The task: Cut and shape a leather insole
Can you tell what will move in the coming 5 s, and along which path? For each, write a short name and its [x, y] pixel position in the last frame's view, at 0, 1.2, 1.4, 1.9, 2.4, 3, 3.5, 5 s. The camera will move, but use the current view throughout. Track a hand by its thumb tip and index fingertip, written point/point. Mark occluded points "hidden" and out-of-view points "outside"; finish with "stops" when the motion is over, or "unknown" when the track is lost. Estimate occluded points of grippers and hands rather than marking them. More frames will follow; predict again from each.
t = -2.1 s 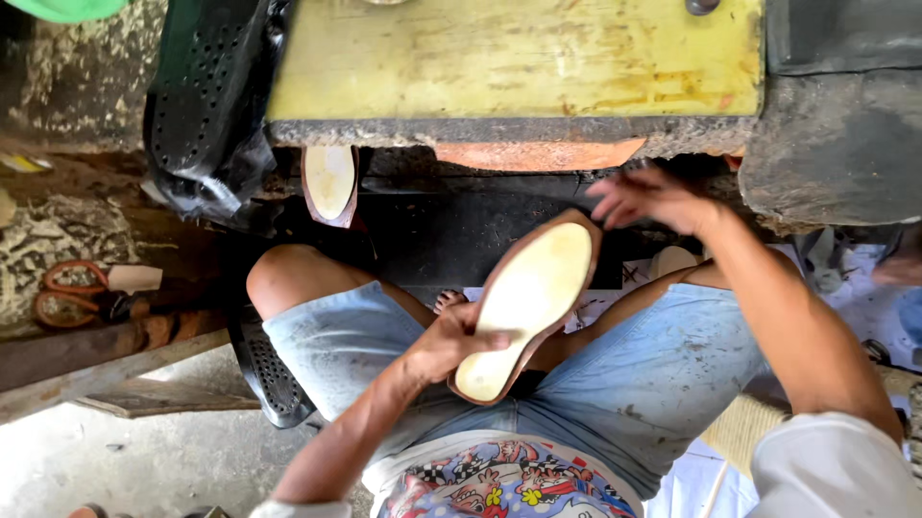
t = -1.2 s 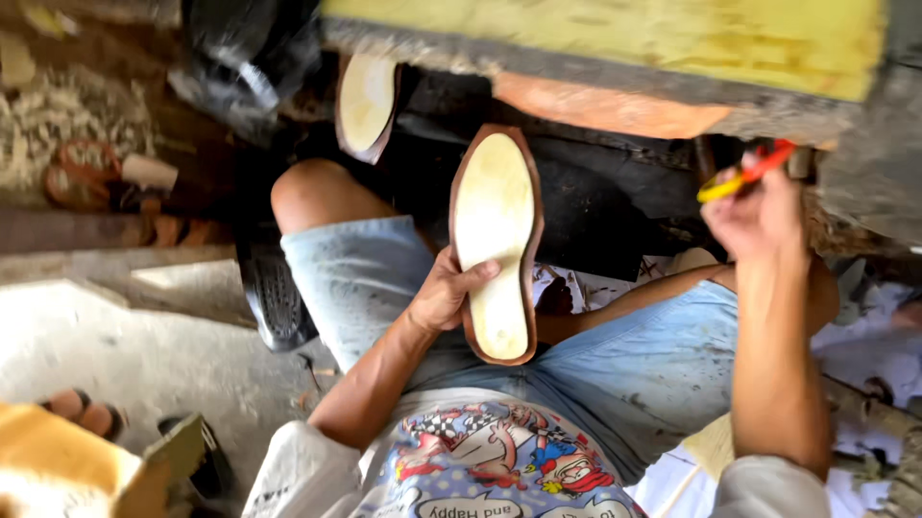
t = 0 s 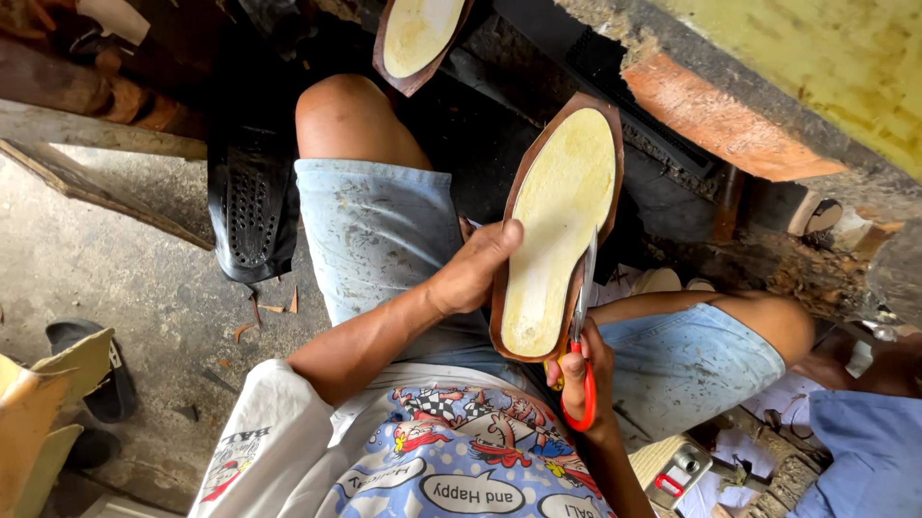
brown leather insole with cream backing: [556, 230] [564, 265] [572, 266] [590, 276] [589, 288] [581, 301] [537, 300] [518, 239]
scissors with red and yellow handles: [579, 331] [606, 331] [616, 318] [648, 317] [654, 325] [664, 316] [637, 310] [638, 323]
left hand: [529, 239]/[551, 235] [554, 233]/[564, 184] [561, 240]/[565, 192] [590, 246]/[603, 193] [589, 265]/[611, 210] [591, 292]/[630, 233] [550, 289]/[596, 236] [560, 262]/[571, 228]
right hand: [571, 363]/[550, 334] [601, 359]/[573, 320] [613, 347]/[585, 320] [646, 349]/[602, 301] [660, 364]/[604, 318] [668, 355]/[613, 317] [639, 360]/[592, 308] [630, 370]/[590, 312]

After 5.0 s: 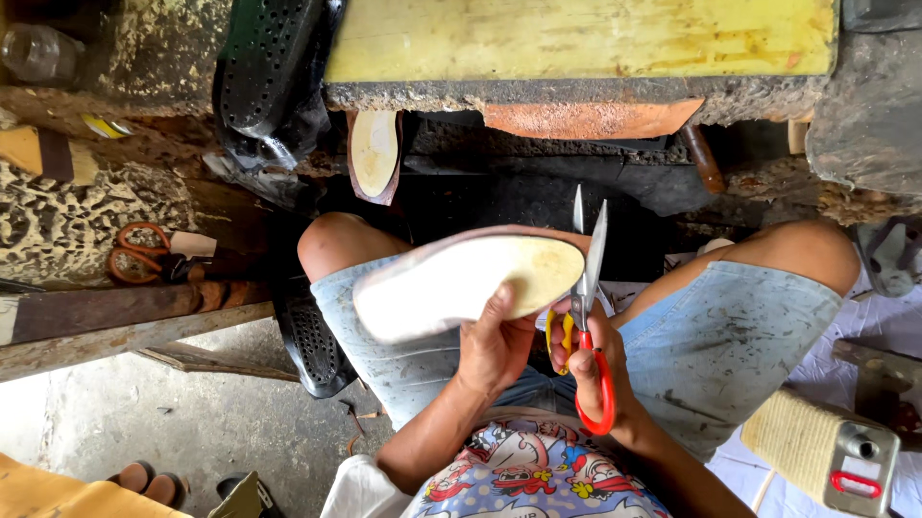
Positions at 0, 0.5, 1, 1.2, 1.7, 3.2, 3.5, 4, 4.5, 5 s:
brown leather insole with cream backing: [468, 283] [452, 271] [481, 315] [464, 280] [437, 273] [477, 263] [481, 266] [432, 299] [479, 361] [523, 325]
scissors with red and yellow handles: [585, 312] [574, 312] [603, 338] [587, 331] [567, 331] [584, 361] [586, 362] [628, 339] [662, 339] [662, 271]
left hand: [504, 288]/[516, 255] [512, 289]/[522, 263] [513, 359]/[534, 310] [510, 306]/[506, 271] [520, 294]/[520, 282] [542, 360]/[559, 336] [542, 364]/[560, 338] [557, 345]/[574, 327] [529, 341]/[557, 322] [535, 328]/[545, 308]
right hand: [578, 355]/[553, 319] [572, 360]/[551, 328] [609, 387]/[572, 337] [589, 379]/[558, 330] [570, 371]/[549, 341] [581, 396]/[577, 380] [583, 396]/[583, 383] [600, 370]/[589, 350] [602, 372]/[607, 336] [631, 305]/[617, 268]

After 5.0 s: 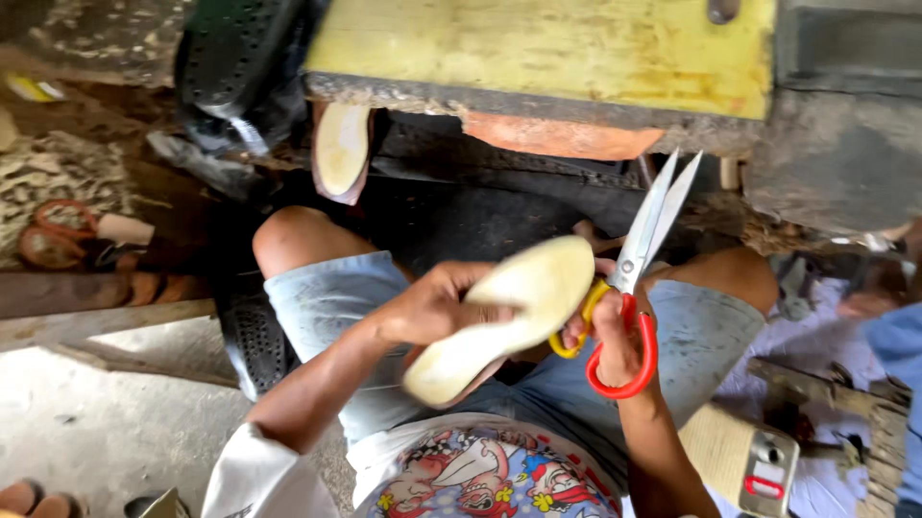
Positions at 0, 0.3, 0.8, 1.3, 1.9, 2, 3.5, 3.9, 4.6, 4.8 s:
brown leather insole with cream backing: [500, 319] [497, 291] [506, 294] [506, 304] [509, 310] [505, 313] [434, 375] [434, 375] [378, 315] [403, 283]
scissors with red and yellow handles: [627, 276] [558, 316] [568, 306] [575, 309] [585, 299] [589, 304] [613, 255] [633, 182] [658, 171] [658, 171]
thin brown leather offcut strip: [594, 237] hidden hidden hidden hidden hidden [402, 203] [444, 266] stops
left hand: [509, 324]/[518, 306] [499, 275]/[508, 253] [510, 288]/[513, 275] [511, 300]/[516, 288] [515, 310]/[519, 303] [511, 312]/[517, 308] [447, 259]/[423, 218] [404, 273]/[390, 235] [243, 368]/[299, 307] [429, 294]/[399, 243]
right hand: [598, 306]/[585, 272] [558, 347]/[537, 306] [570, 353]/[549, 336] [575, 350]/[555, 330] [588, 342]/[561, 322] [597, 344]/[567, 330] [588, 246]/[584, 253] [654, 173]/[661, 170] [460, 325]/[456, 327] [482, 335]/[457, 350]

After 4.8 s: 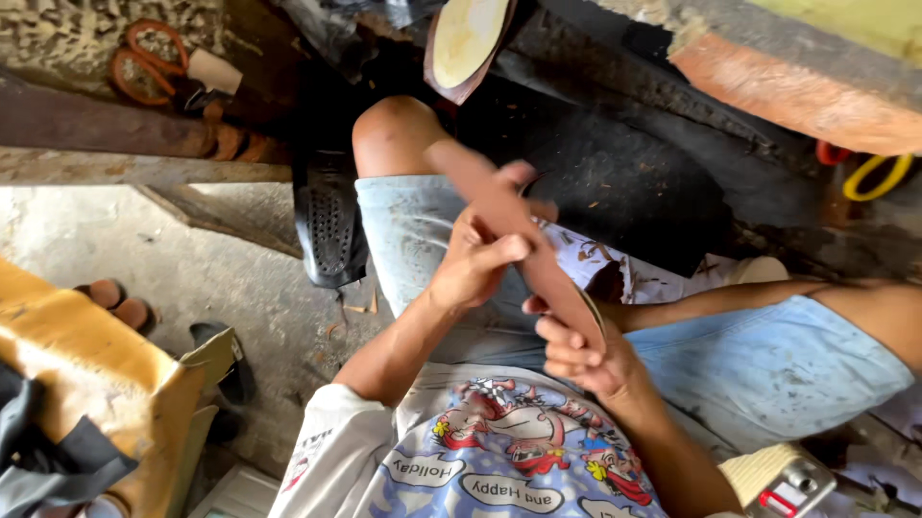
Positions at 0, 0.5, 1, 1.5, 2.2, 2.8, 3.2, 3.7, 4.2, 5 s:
brown leather insole with cream backing: [519, 242] [566, 271] [557, 271] [560, 293] [605, 307] [644, 364] [702, 399] [654, 388] [659, 388] [678, 376]
left hand: [531, 248]/[508, 171] [581, 258]/[562, 257] [581, 245]/[559, 251] [583, 220]/[567, 219] [596, 199]/[576, 223] [645, 241]/[624, 230] [721, 296]/[678, 284] [676, 324]/[648, 313] [712, 357]/[689, 337] [703, 366]/[703, 301]
right hand: [570, 304]/[536, 311] [587, 291]/[582, 284] [594, 250]/[584, 264] [588, 271]/[582, 267] [619, 243]/[604, 224] [676, 244]/[653, 257] [699, 285]/[673, 291] [677, 318]/[650, 311] [711, 327]/[688, 333] [720, 318]/[712, 326]

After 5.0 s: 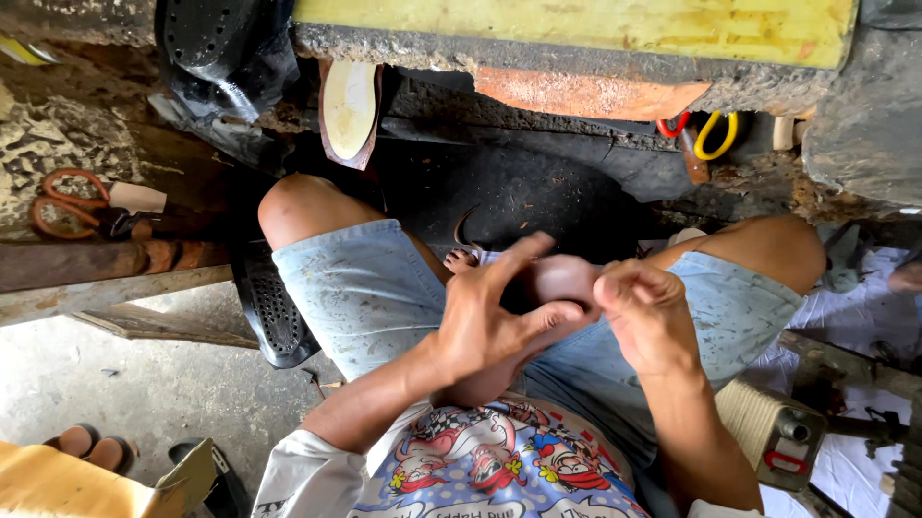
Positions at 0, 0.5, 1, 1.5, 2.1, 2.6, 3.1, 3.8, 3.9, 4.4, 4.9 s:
brown leather insole with cream backing: [521, 325] [463, 261] [438, 264] [449, 256] [445, 255] [462, 247] [464, 237] [454, 225] [453, 227] [428, 228] [419, 212]
left hand: [576, 322]/[557, 267] [563, 385]/[557, 320] [490, 273]/[482, 261] [500, 270]/[495, 265] [511, 266]/[501, 251] [518, 274]/[509, 249] [522, 278]/[514, 262] [509, 276]/[501, 253] [507, 278]/[499, 254] [503, 278]/[492, 270] [469, 244]/[464, 251]
right hand: [605, 283]/[604, 293] [611, 268]/[600, 283] [573, 297]/[560, 294] [599, 273]/[569, 288] [580, 282]/[572, 293] [591, 282]/[577, 294] [582, 294]/[578, 305] [679, 256]/[603, 216] [690, 249]/[617, 204] [631, 198]/[555, 184] [506, 242]/[490, 219]

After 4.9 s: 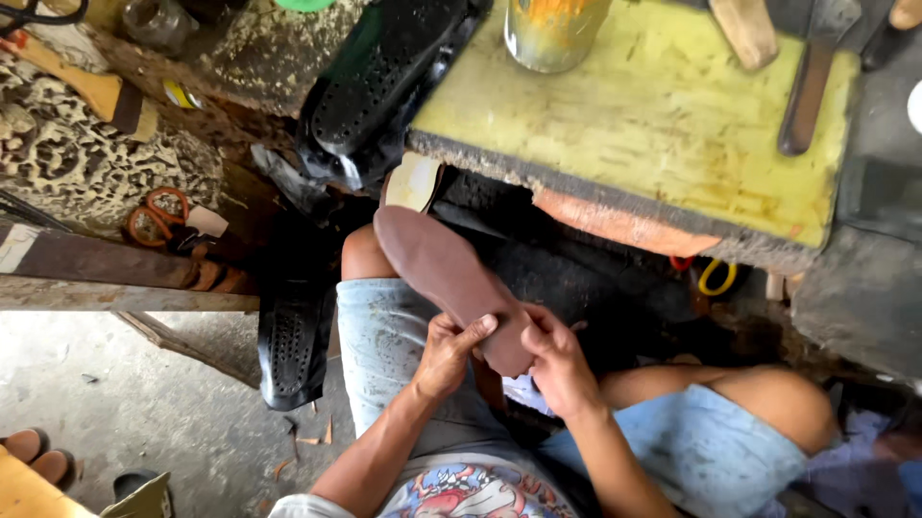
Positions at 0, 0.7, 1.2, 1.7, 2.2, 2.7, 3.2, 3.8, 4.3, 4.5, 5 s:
brown leather insole with cream backing: [455, 286] [480, 291] [452, 262] [481, 288] [512, 292] [562, 152] [502, 141] [530, 118] [574, 115] [670, 123] [718, 48]
left hand: [492, 323]/[487, 329] [533, 329]/[521, 332] [503, 297]/[500, 296] [514, 322]/[497, 340] [548, 305]/[546, 298] [579, 212]/[568, 207] [526, 183]/[521, 190] [561, 152]/[552, 173] [600, 161]/[591, 166] [590, 157]/[575, 144] [568, 1]/outside
right hand: [528, 328]/[515, 305] [538, 334]/[550, 329] [674, 267]/[611, 235] [695, 180]/[626, 143] [690, 180]/[629, 142] [688, 188]/[635, 150] [685, 188]/[635, 146] [672, 172]/[613, 165] [660, 205]/[629, 187] [698, 211]/[677, 195] [724, 114]/[708, 100]

